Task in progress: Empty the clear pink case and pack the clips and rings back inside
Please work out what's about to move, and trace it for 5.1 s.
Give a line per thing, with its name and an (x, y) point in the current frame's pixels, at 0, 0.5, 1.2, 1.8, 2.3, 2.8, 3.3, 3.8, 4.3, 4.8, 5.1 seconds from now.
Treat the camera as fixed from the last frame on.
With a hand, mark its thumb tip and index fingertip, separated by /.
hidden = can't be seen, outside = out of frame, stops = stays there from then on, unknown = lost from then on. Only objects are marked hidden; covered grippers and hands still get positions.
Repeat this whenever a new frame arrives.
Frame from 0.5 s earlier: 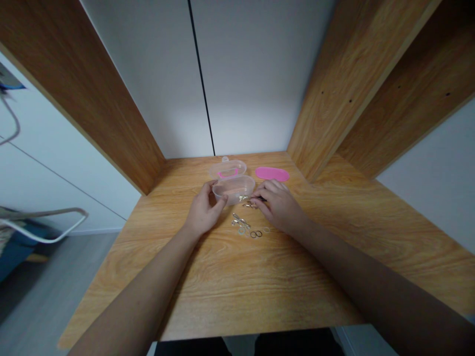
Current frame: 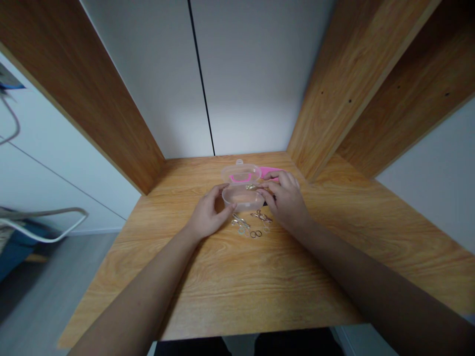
clear plastic case with hinged lid: (243, 191) (246, 191) (237, 187) (232, 185) stops
rose gold hair clip: (261, 217) (261, 217) (261, 217) (261, 217) (259, 218) (257, 219) (264, 215) (262, 211) (246, 208) stops
left hand: (234, 205)/(230, 187) (237, 208)/(233, 188) (229, 198)/(223, 183) (225, 194)/(218, 181) stops
right hand: (261, 190)/(258, 189) (257, 194)/(256, 195) (265, 189)/(262, 188) (250, 219)/(250, 221) (251, 213)/(253, 214) (257, 206)/(259, 208) (260, 215)/(262, 209) (265, 212)/(267, 213) (247, 206)/(244, 209) (243, 207)/(242, 205) (247, 219)/(244, 212)

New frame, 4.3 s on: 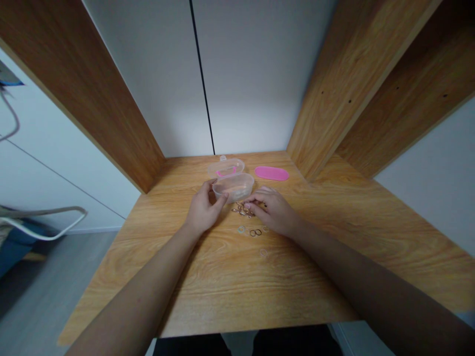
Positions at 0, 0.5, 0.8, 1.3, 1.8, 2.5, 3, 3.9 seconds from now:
right hand: (247, 205)/(244, 208) (242, 206)/(242, 204) (247, 217)/(244, 211) (249, 213)/(245, 214) (252, 210)/(249, 209) (249, 206)/(247, 204) (249, 209)/(245, 210) (250, 216)/(246, 213)

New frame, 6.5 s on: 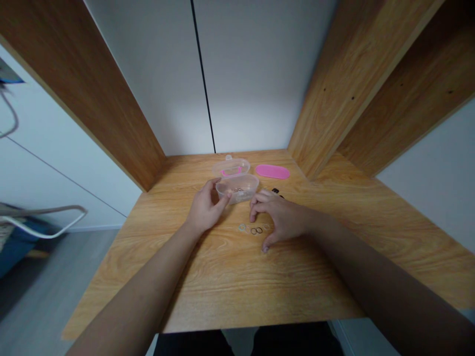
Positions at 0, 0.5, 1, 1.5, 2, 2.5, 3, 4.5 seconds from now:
small black ring: (254, 230) (251, 226) (250, 221) (252, 223) (252, 224) (252, 216) (253, 210) (253, 209)
small black ring: (259, 229) (255, 224) (256, 219) hidden hidden hidden hidden hidden
right hand: (263, 252)/(254, 224) (254, 229)/(255, 221) (257, 218)/(252, 220) (257, 218)/(256, 220) (250, 224)/(249, 223) (252, 215)/(253, 219) (254, 209)/(249, 214) (273, 200)/(262, 195)

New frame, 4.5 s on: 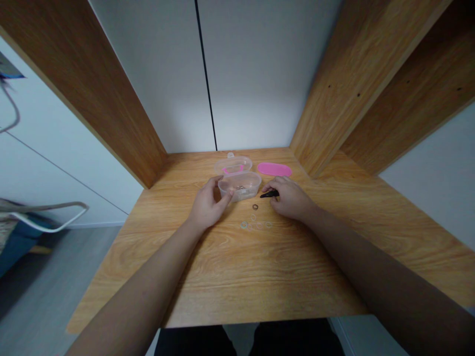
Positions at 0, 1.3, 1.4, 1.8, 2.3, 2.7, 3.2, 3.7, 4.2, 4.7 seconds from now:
clear plastic case with hinged lid: (239, 181) (239, 181) (239, 181) (239, 181) (239, 181) (243, 183) (250, 185) (247, 185) (238, 181) (238, 180)
black hair clip: (270, 194) (264, 199) (265, 199) (265, 199) (261, 194) (264, 186) (258, 187) (253, 194) (247, 187) (247, 186)
left hand: (232, 192)/(225, 178) (231, 191)/(224, 178) (231, 191)/(224, 178) (231, 191)/(224, 177) (232, 191)/(225, 178) (236, 195)/(229, 178) (241, 203)/(237, 181) (240, 201)/(234, 180) (231, 191)/(224, 177) (231, 191)/(224, 177)
right hand: (275, 198)/(264, 193) (267, 202)/(260, 197) (268, 201)/(260, 197) (266, 202)/(260, 198) (264, 197)/(261, 192) (267, 191)/(266, 185) (262, 191)/(259, 184) (263, 188)/(260, 182) (257, 203)/(254, 204) (271, 186)/(271, 174)

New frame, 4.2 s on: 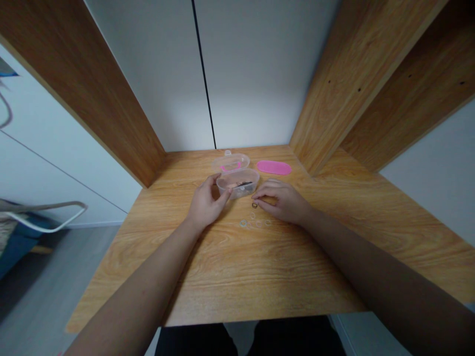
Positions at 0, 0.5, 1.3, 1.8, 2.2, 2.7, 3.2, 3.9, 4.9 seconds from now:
clear plastic case with hinged lid: (237, 179) (237, 179) (237, 179) (243, 186) (245, 187) (245, 187) (244, 187) stops
pink oval tray: (274, 167) (272, 167) (270, 176) (249, 178) (246, 182) (247, 185) (244, 185) (246, 184) (242, 181)
left hand: (229, 190)/(223, 175) (230, 190)/(223, 175) (230, 190)/(223, 176) (235, 194)/(231, 176) (236, 195)/(233, 178) (236, 196)/(233, 175) (232, 191)/(232, 178) (235, 197)/(235, 176) (233, 196)/(232, 178)
right hand: (256, 201)/(253, 202) (271, 184)/(270, 172) (278, 179)/(271, 175) (265, 184)/(259, 186) (259, 189)/(256, 187) (255, 196)/(252, 175) (254, 198)/(247, 179) (255, 197)/(250, 174) (263, 192)/(254, 182)

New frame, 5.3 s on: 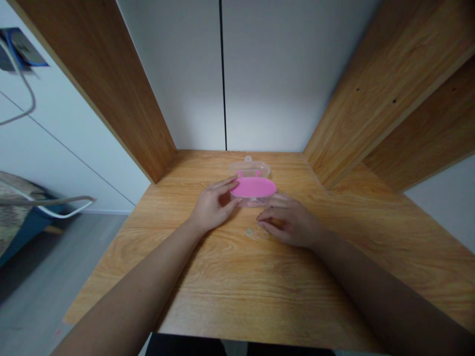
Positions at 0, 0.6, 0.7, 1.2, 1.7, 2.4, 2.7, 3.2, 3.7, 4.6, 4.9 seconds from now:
small translucent ring: (250, 232) (251, 233) (252, 232) (270, 212) hidden hidden hidden hidden hidden hidden hidden
right hand: (261, 221)/(260, 223) (254, 234)/(255, 235) (255, 232)/(256, 233) (274, 213)/(273, 213) (271, 227)/(270, 227) (275, 210)/(277, 213) (274, 211)/(274, 213) (277, 227)/(276, 228) (276, 229)/(275, 230) (269, 225)/(271, 227) (262, 222)/(265, 226)

